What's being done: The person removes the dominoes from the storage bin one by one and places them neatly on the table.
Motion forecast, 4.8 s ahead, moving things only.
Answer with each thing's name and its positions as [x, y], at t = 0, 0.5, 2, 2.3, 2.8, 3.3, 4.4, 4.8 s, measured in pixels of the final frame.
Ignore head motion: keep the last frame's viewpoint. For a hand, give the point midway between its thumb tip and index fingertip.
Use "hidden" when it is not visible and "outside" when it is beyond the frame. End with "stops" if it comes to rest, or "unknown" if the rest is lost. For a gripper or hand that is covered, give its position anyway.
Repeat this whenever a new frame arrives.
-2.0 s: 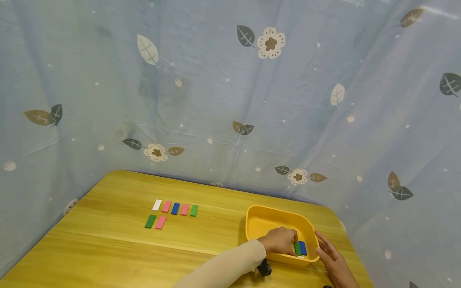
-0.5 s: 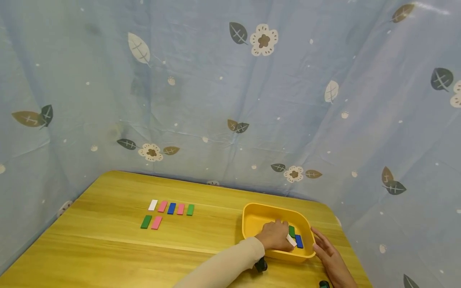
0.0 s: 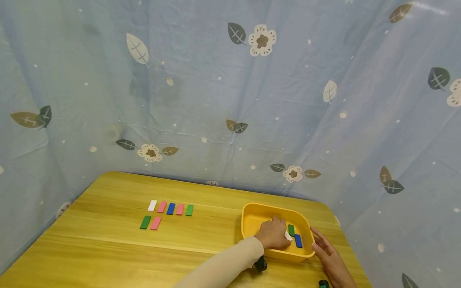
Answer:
white domino: [288, 236] [284, 233] [277, 222] [265, 221] [246, 217] [236, 217] [195, 222] [182, 224]
left hand: [286, 236] [283, 238] [275, 225] [263, 222] [245, 218] [234, 219] [193, 222] [179, 225]

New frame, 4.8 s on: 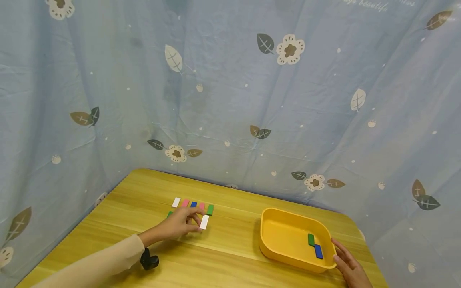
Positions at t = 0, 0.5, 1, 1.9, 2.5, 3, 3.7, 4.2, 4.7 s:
white domino: [205, 222] [191, 224] [188, 222] [189, 221] hidden hidden [189, 220] stops
left hand: [202, 222] [189, 224] [184, 222] [187, 222] [210, 212] [239, 208] [273, 211] [291, 212] [304, 220]

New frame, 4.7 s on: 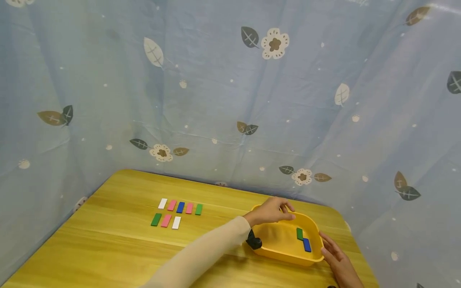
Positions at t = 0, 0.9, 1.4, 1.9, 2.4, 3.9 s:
green domino: [300, 234] [300, 234] [300, 234] [299, 232] [299, 233] [299, 222]
left hand: [293, 216] [294, 218] [298, 226] [297, 231] [298, 234] [298, 224]

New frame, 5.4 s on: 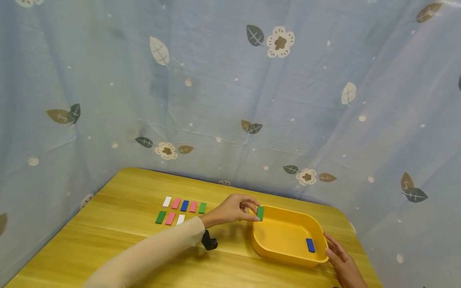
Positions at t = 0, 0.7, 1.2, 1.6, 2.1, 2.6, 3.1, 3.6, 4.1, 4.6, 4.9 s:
green domino: [260, 213] [236, 218] [217, 222] [204, 228] [195, 229] [189, 224] stops
left hand: [257, 214] [232, 220] [214, 223] [201, 229] [193, 230] [186, 225] [187, 223] [198, 217] [226, 211] [257, 216] [277, 222]

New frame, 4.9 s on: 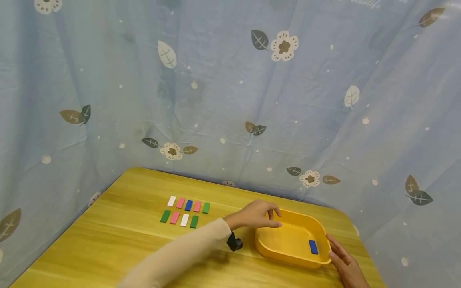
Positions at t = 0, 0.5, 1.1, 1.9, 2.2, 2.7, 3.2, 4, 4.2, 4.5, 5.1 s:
blue domino: [313, 247] [313, 247] [313, 247] [313, 247] [314, 246] [315, 244] [312, 241] [306, 236] [302, 234] [293, 231] [269, 225]
left hand: [280, 223] [305, 234] [313, 241] [312, 250] [312, 250] [313, 248] [310, 243] [305, 239] [301, 237] [292, 233] [268, 228]

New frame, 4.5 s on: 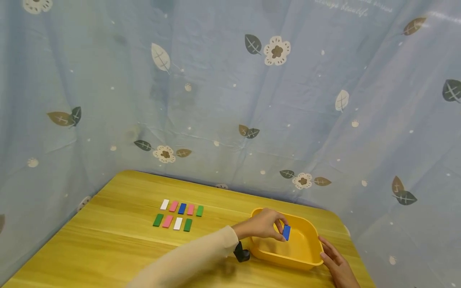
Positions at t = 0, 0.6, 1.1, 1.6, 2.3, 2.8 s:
blue domino: [286, 232] [263, 227] [245, 228] [222, 231] [200, 228] [197, 227]
left hand: [285, 234] [262, 230] [244, 230] [221, 233] [199, 230] [196, 229]

